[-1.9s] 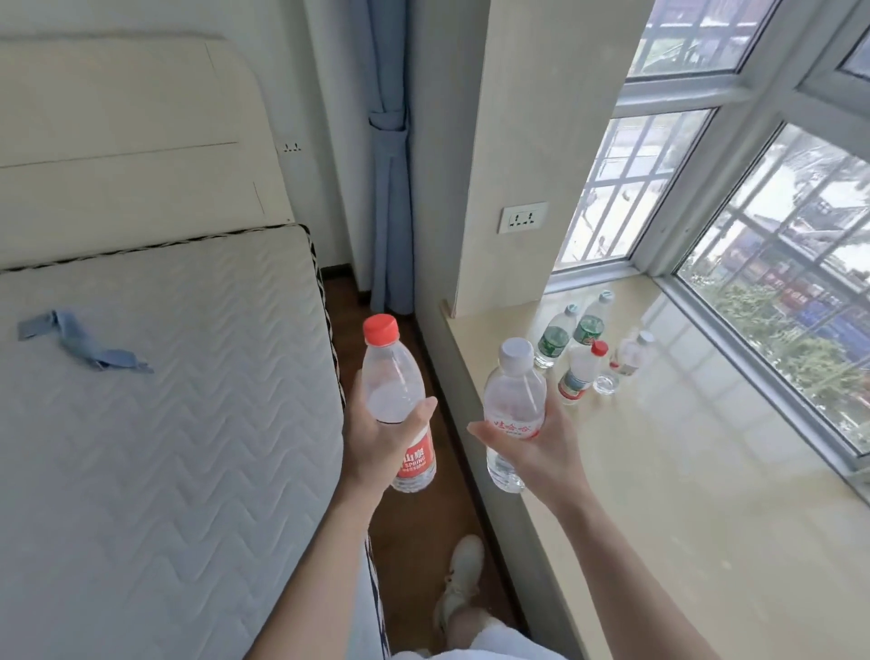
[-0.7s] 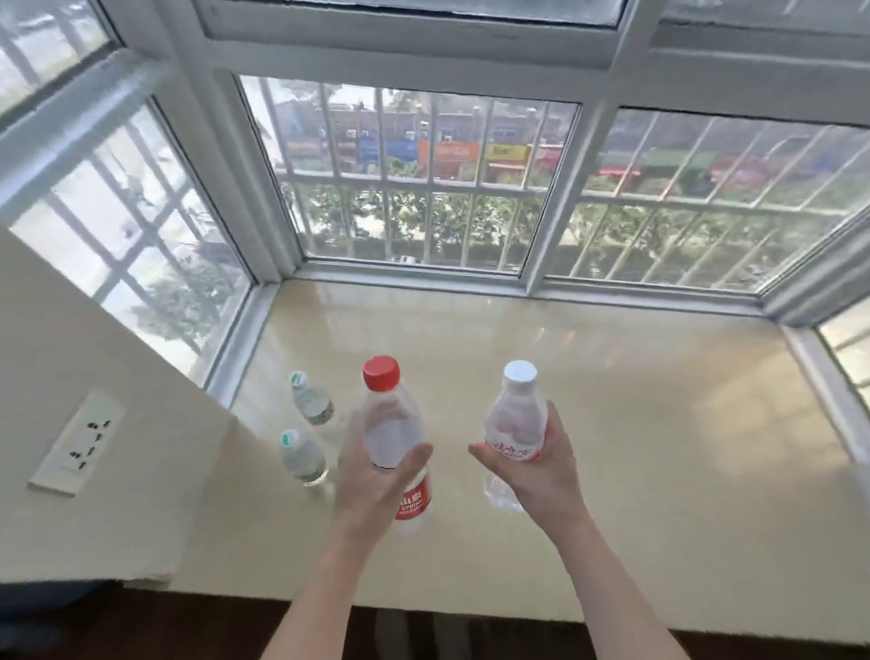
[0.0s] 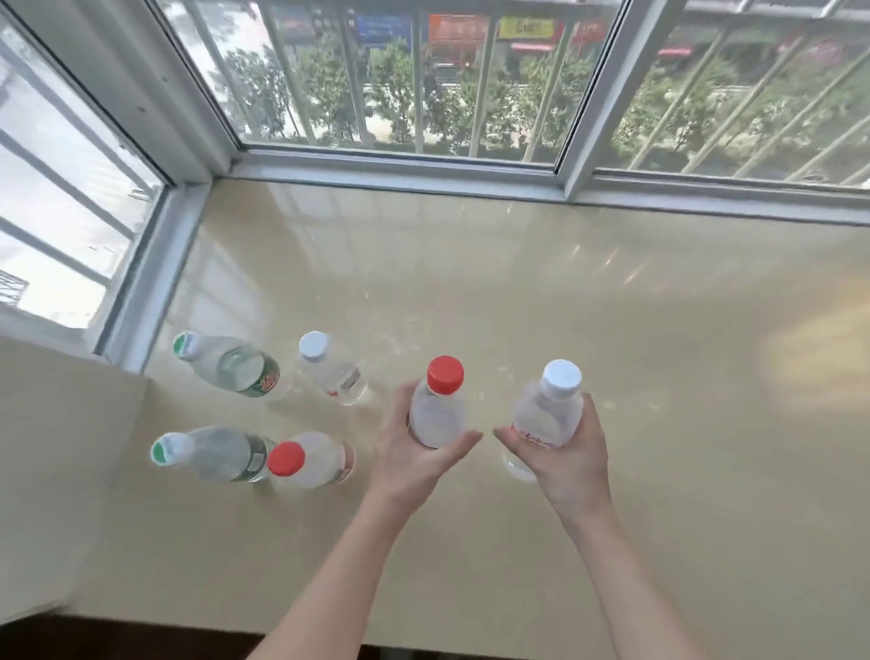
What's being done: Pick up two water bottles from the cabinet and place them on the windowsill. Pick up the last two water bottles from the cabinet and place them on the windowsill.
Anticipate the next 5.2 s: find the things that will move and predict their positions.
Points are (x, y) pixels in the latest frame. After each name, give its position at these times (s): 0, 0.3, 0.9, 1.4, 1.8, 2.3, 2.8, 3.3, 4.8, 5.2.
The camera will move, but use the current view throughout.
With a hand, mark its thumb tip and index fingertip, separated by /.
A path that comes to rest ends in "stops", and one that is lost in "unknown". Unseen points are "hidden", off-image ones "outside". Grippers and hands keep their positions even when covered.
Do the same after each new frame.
red-capped bottle with red label: (438, 406) (435, 369) (433, 377) (437, 380) (437, 411) (437, 411) (437, 411) (437, 411) hidden hidden
white-capped bottle with red and white label: (544, 416) (504, 365) (508, 375) (515, 380) (523, 393) (523, 393) (523, 393) (523, 393) hidden hidden
left hand: (484, 434)/(441, 399) (468, 396)/(432, 353) (452, 414)/(430, 385) (448, 420)/(428, 393) (435, 468)/(397, 414) (486, 523)/(466, 409) (721, 633)/(641, 265) unknown
right hand: (495, 433)/(540, 408) (469, 386)/(508, 359) (477, 394)/(523, 368) (483, 412)/(512, 396) (511, 453)/(540, 417) (610, 500)/(626, 434) outside unknown

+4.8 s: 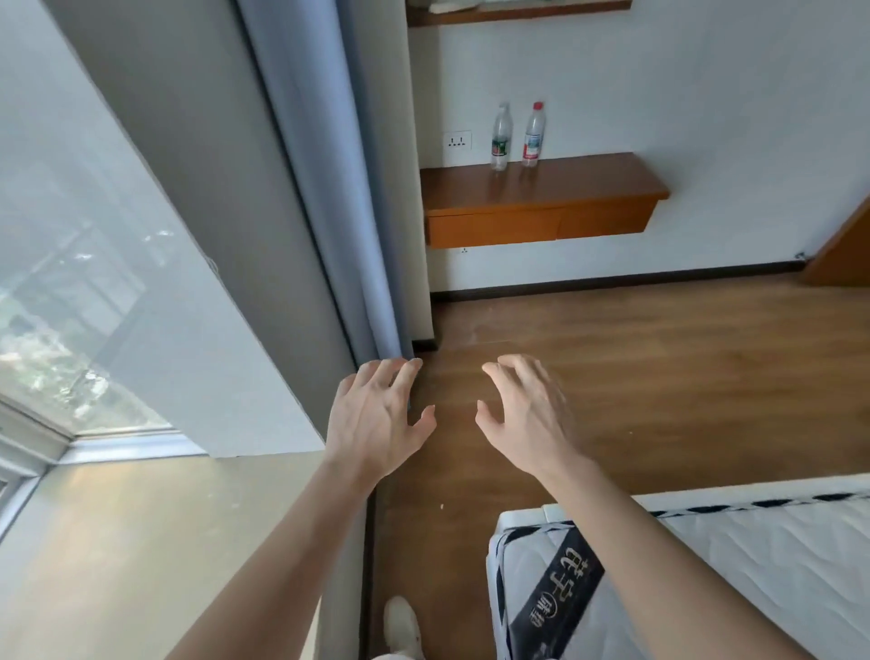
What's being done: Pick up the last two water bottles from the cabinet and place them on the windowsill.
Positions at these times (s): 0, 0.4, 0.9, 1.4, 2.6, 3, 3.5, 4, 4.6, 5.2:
green-label water bottle: (502, 137) (502, 137) (502, 137) (502, 137) (502, 137) (502, 137) (502, 138) (512, 118) (503, 104) (479, 124)
red-capped bottle with blue and red label: (533, 135) (533, 135) (533, 135) (533, 135) (533, 135) (533, 135) (532, 141) (545, 118) (533, 106) (491, 119)
left hand: (430, 408)/(414, 368) (459, 302)/(453, 280) (489, 211)/(489, 192) (542, 167)/(540, 152) (517, 136)/(507, 132) (506, 137)/(489, 129) (514, 137)/(497, 133) (524, 115)/(509, 108) (515, 102)/(501, 93) (489, 115)/(475, 115)
right hand: (486, 411)/(492, 381) (501, 313)/(511, 294) (512, 231)/(526, 218) (556, 180)/(566, 171) (543, 128)/(547, 122) (536, 133)/(548, 127) (520, 139)/(533, 139) (533, 112)/(547, 110) (521, 101)/(530, 99) (491, 116)/(478, 118)

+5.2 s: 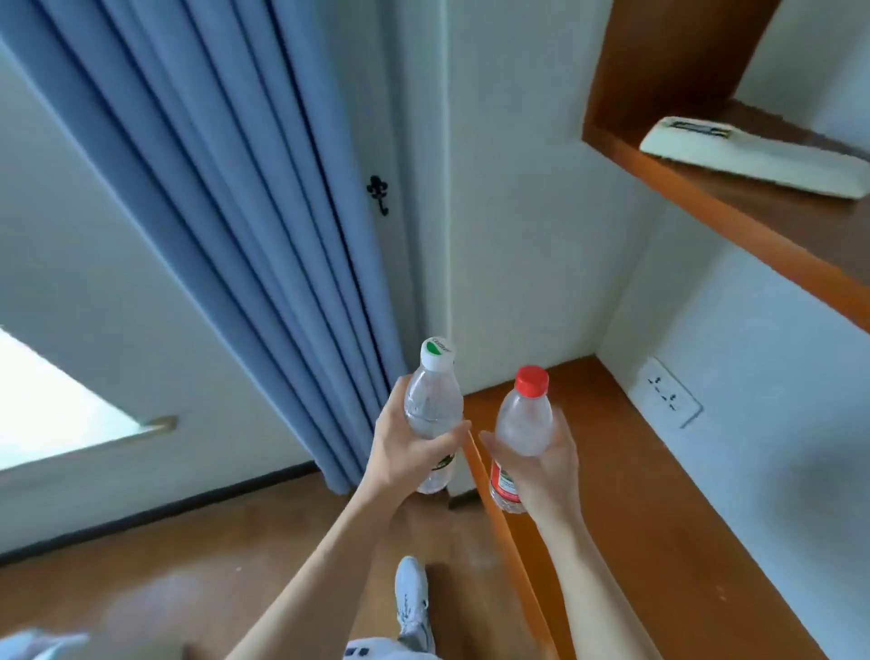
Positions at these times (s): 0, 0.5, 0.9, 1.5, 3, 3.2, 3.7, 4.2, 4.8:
green-label water bottle: (434, 415) (92, 559) outside outside outside outside outside outside outside
red-capped bottle with blue and red label: (521, 438) (221, 504) outside outside outside outside outside outside outside
left hand: (468, 429)/(442, 393) (146, 538)/(91, 532) outside outside outside outside outside outside outside
right hand: (483, 435)/(518, 404) (181, 539)/(217, 474) outside outside outside outside outside outside outside

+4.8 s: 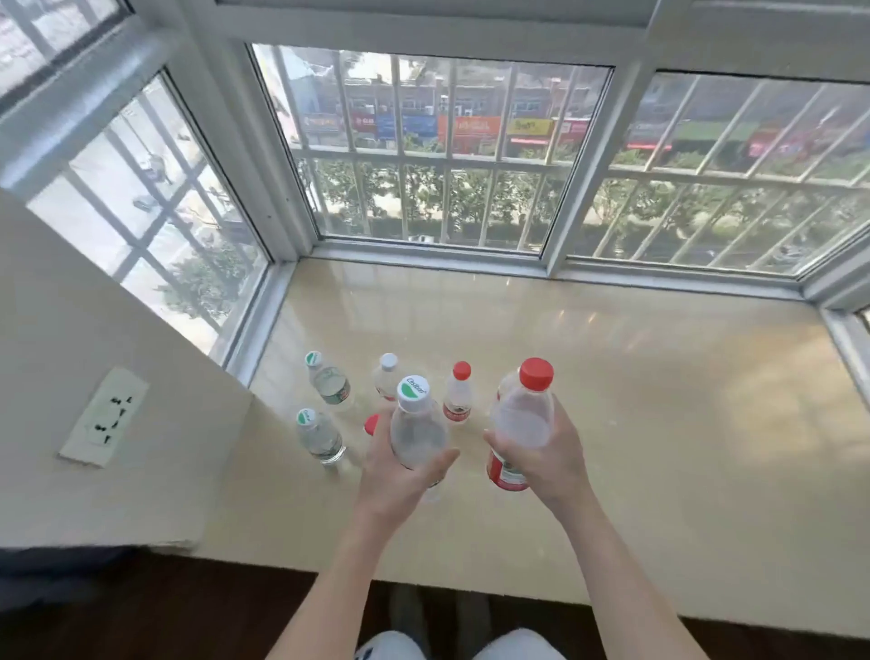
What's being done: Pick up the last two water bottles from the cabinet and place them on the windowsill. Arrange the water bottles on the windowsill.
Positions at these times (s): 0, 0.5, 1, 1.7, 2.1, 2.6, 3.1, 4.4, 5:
green-label water bottle: (419, 433) (454, 428) (458, 430) (458, 445) stops
red-capped bottle with blue and red label: (521, 423) (523, 420) (508, 427) (516, 444) stops
left hand: (459, 457)/(426, 417) (478, 458)/(458, 428) (476, 455)/(458, 426) (465, 478)/(453, 449) (463, 479)/(449, 448) (460, 479)/(448, 449) (357, 528)/(341, 500) (327, 461)/(320, 425) (276, 435)/(280, 397)
right hand: (487, 440)/(508, 405) (502, 436)/(532, 421) (486, 445)/(515, 427) (497, 473)/(511, 457) (498, 479)/(512, 466) (493, 478)/(510, 462) (412, 543)/(430, 509) (364, 461)/(387, 438) (401, 434)/(410, 398)

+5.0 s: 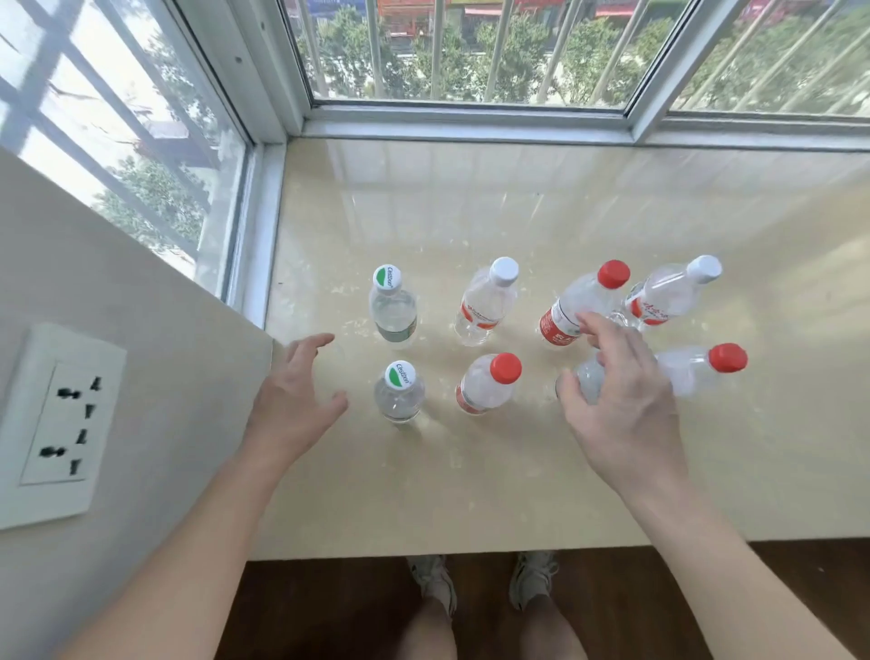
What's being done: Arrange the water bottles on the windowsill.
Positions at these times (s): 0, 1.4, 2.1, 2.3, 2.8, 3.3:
left hand: (340, 397)/(332, 339) (399, 338)/(383, 286) (530, 350)/(531, 278) (621, 327)/(613, 271) (603, 325)/(573, 277) (622, 317)/(590, 286)
right hand: (568, 378)/(579, 320) (477, 332)/(481, 283) outside (843, 338)/(844, 297) (674, 320)/(683, 266) (655, 325)/(658, 284)

